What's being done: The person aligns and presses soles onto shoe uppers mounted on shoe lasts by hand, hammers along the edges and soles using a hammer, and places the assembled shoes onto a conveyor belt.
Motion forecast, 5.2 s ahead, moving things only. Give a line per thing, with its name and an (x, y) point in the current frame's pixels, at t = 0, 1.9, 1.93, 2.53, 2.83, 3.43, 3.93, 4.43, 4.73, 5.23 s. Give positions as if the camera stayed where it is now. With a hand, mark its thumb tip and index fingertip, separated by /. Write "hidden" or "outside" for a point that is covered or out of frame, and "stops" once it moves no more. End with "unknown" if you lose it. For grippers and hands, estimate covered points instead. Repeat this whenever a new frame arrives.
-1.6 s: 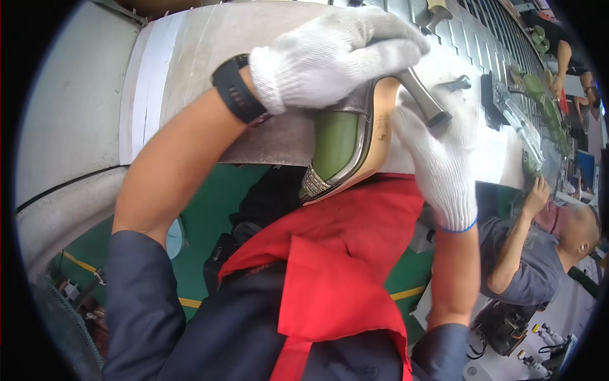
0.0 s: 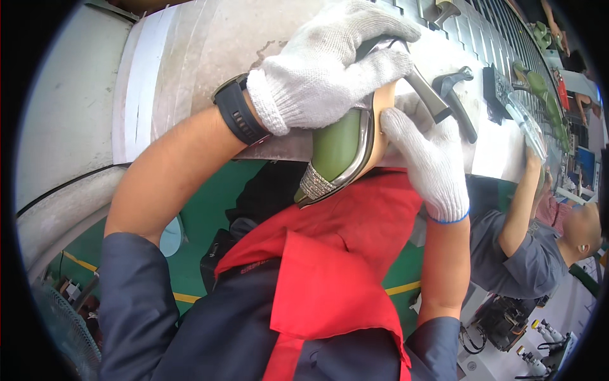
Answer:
silver high-heeled shoe on green last: (352, 129) (325, 117) (324, 116) (317, 122) (326, 114) (326, 108) (339, 95) (357, 93) (359, 94) (373, 100)
black shoemaker's hammer: (452, 97) (452, 97) (452, 97) (452, 97) (452, 97) (452, 97) (452, 97) (447, 107) (477, 97) (470, 98)
left hand: (405, 64)/(412, 35) (302, 165)/(292, 95) (304, 164)/(294, 95) (309, 167)/(296, 104) (312, 158)/(315, 108) (302, 166)/(316, 113) (330, 176)/(324, 99) (359, 112)/(381, 29) (349, 121)/(380, 39) (353, 129)/(393, 47)
right hand: (385, 114)/(383, 103) (320, 148)/(331, 64) (319, 151)/(330, 65) (312, 160)/(316, 77) (338, 149)/(331, 84) (332, 148)/(342, 76) (369, 113)/(367, 52) (447, 101)/(447, 77) (451, 92)/(434, 81) (434, 109)/(418, 73)

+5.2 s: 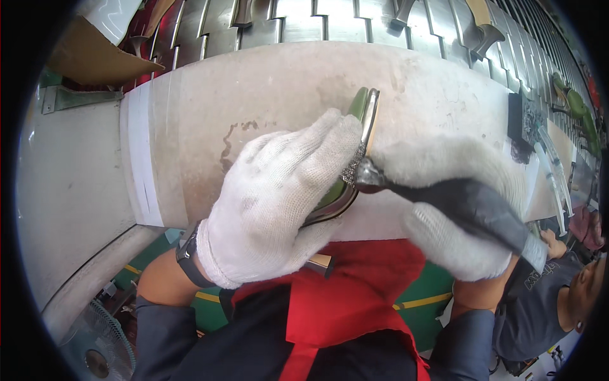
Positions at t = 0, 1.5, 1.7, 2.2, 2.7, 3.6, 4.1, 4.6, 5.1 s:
silver high-heeled shoe on green last: (333, 190) (340, 195) (336, 193) (318, 194) (322, 190) (331, 148) (389, 287) (280, 242) (281, 195)
black shoemaker's hammer: (452, 200) (404, 266) (378, 277) (333, 294) (346, 298) (462, 226) outside (370, 343) (378, 311)
left hand: (322, 211)/(352, 123) (327, 199)/(348, 123) (322, 198)/(346, 122) (315, 223)/(317, 142) (308, 227)/(311, 143) (330, 175)/(311, 14) (413, 284)/(484, 286) (307, 258)/(287, 270) (320, 250)/(302, 241)
right hand: (398, 213)/(391, 152) (364, 248)/(377, 211) (347, 259)/(370, 220) (304, 278)/(304, 250) (315, 275)/(310, 252) (447, 187)/(446, 170) outside/(428, 372) (347, 322)/(348, 303) (358, 309)/(371, 281)

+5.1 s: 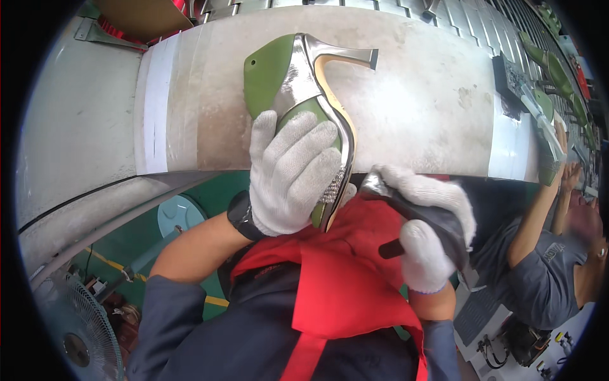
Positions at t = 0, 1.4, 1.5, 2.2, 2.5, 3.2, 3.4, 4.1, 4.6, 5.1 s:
silver high-heeled shoe on green last: (312, 110) (309, 110) (308, 108) (309, 116) (311, 125) (320, 138) (310, 130) (305, 131) (297, 115) (224, 76)
black shoemaker's hammer: (423, 214) (387, 262) (376, 287) (428, 201) (438, 133) (403, 66) (394, 67) (386, 84) (389, 71) (415, 73)
left hand: (345, 178)/(334, 150) (338, 166)/(343, 149) (341, 164)/(341, 144) (337, 169)/(338, 163) (344, 176)/(342, 173) (353, 193)/(357, 196) (347, 183)/(352, 182) (338, 191)/(342, 189) (333, 177)/(337, 173) (131, 115)/(175, 72)
right hand: (397, 227)/(408, 186) (346, 256)/(350, 226) (338, 274)/(334, 250) (390, 207)/(396, 169) (393, 148)/(394, 130) (349, 91)/(346, 74) (342, 77)/(335, 76) (348, 72)/(340, 63) (352, 46)/(332, 58) (406, 101)/(413, 65)

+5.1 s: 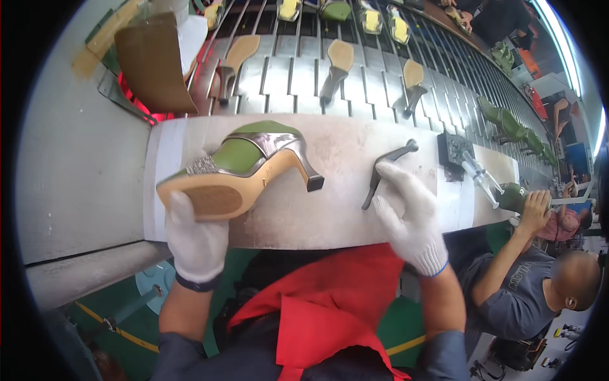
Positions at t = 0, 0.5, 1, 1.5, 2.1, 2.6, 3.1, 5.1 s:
silver high-heeled shoe on green last: (243, 170) (305, 44) (298, 54) stops
tan sole with silver heel: (413, 84) (413, 84) (418, 79) (416, 24) (430, 22) (314, 195) (306, 158) (305, 157)
silver shoe upper on green last: (399, 27) (399, 27) (399, 27) (399, 27) (414, 25) (224, 162) (189, 172) (178, 205)
left hand: (167, 191)/(198, 155) (322, 163)/(324, 150) (347, 174)/(347, 154) (338, 189)/(342, 165) (339, 179)/(340, 154) (265, 187)/(253, 147) (176, 178)/(181, 136) (129, 178)/(154, 148)
right hand: (379, 195)/(385, 168) (301, 54)/(326, 41) (409, 85)/(409, 81) (413, 27)/(425, 30) (428, 33)/(444, 29) (308, 167)/(294, 165) (295, 176)/(291, 176) (309, 220)/(315, 193)

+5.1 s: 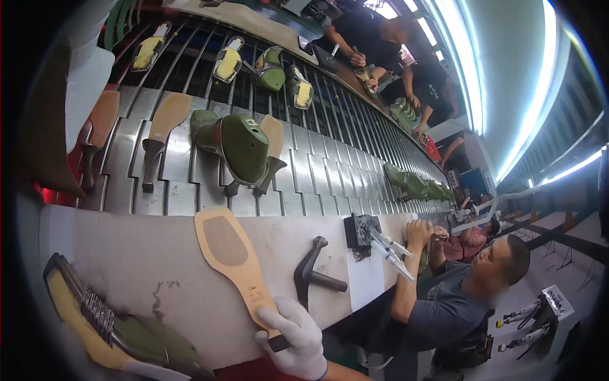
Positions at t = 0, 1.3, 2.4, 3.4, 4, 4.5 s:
tan sole with silver heel: (243, 271) outside outside outside outside outside
silver shoe upper on green last: (119, 333) outside outside outside outside outside
left hand: (62, 314)/(75, 265) outside outside outside/(276, 339) outside/(282, 339) unknown
right hand: (257, 328)/(262, 307) outside outside outside outside/(265, 370) outside

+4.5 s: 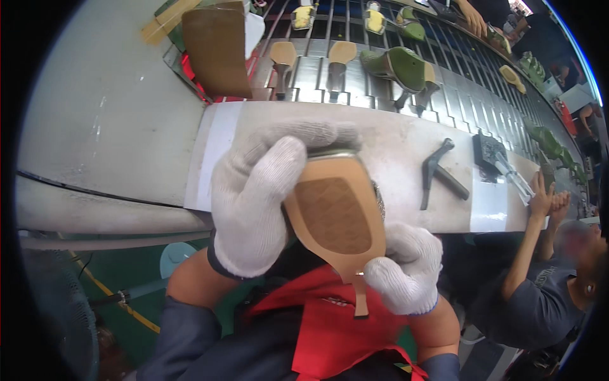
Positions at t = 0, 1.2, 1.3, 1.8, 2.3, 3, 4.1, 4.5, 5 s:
tan sole with silver heel: (339, 224) (355, 161) (357, 157) (401, 217) (340, 228) (328, 218) (345, 198) (353, 198) (366, 197)
silver shoe upper on green last: (338, 195) (327, 178) (330, 176) (369, 199) (325, 224) (314, 207) (326, 201) (333, 201) (344, 207)
left hand: (288, 139)/(327, 134) (333, 56)/(367, 52) (345, 53)/(365, 54) (384, 94)/(417, 109) (336, 144)/(358, 163) (266, 145)/(354, 157) (350, 117)/(365, 119) (356, 113)/(372, 128) (364, 127)/(375, 114)
right hand: (361, 250)/(358, 242) (369, 171)/(357, 180) (372, 166)/(361, 180) (420, 154)/(422, 111) (362, 232)/(391, 191) (347, 220)/(344, 201) (353, 167)/(353, 146) (359, 170)/(369, 144) (359, 195)/(374, 181)

